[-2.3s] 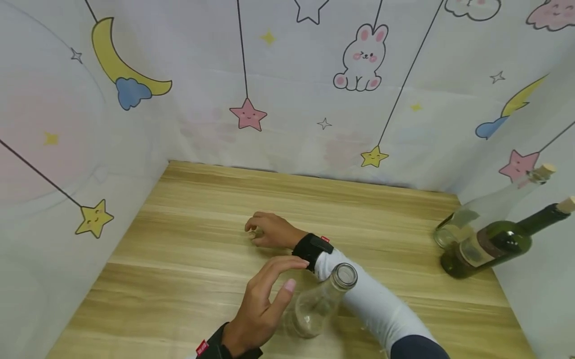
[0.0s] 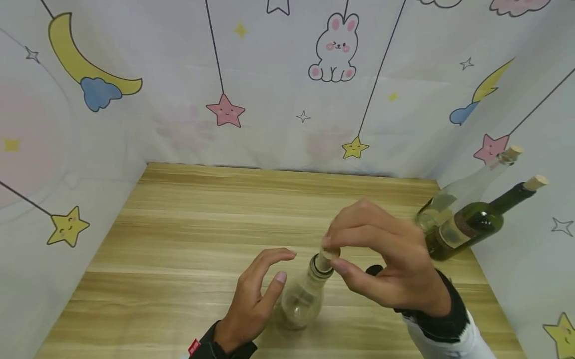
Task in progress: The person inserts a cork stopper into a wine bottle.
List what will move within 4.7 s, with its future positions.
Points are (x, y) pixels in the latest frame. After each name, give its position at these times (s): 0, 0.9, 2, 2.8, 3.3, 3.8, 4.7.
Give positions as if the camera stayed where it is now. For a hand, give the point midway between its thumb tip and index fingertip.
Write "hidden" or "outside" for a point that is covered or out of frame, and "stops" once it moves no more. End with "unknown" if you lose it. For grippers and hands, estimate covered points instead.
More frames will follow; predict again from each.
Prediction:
left hand: (284, 261) (303, 274) (317, 287) (318, 288) (320, 286) (319, 286) (286, 245)
right hand: (324, 253) (310, 238) (309, 269) (311, 269) (299, 269) unknown

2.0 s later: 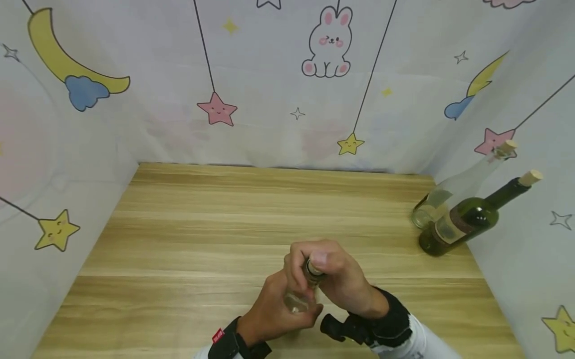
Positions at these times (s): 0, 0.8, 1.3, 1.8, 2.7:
small tan cork stopper: (314, 267) (316, 267) (324, 257) hidden hidden
left hand: (312, 288) (313, 289) (315, 286) (314, 286) (281, 245)

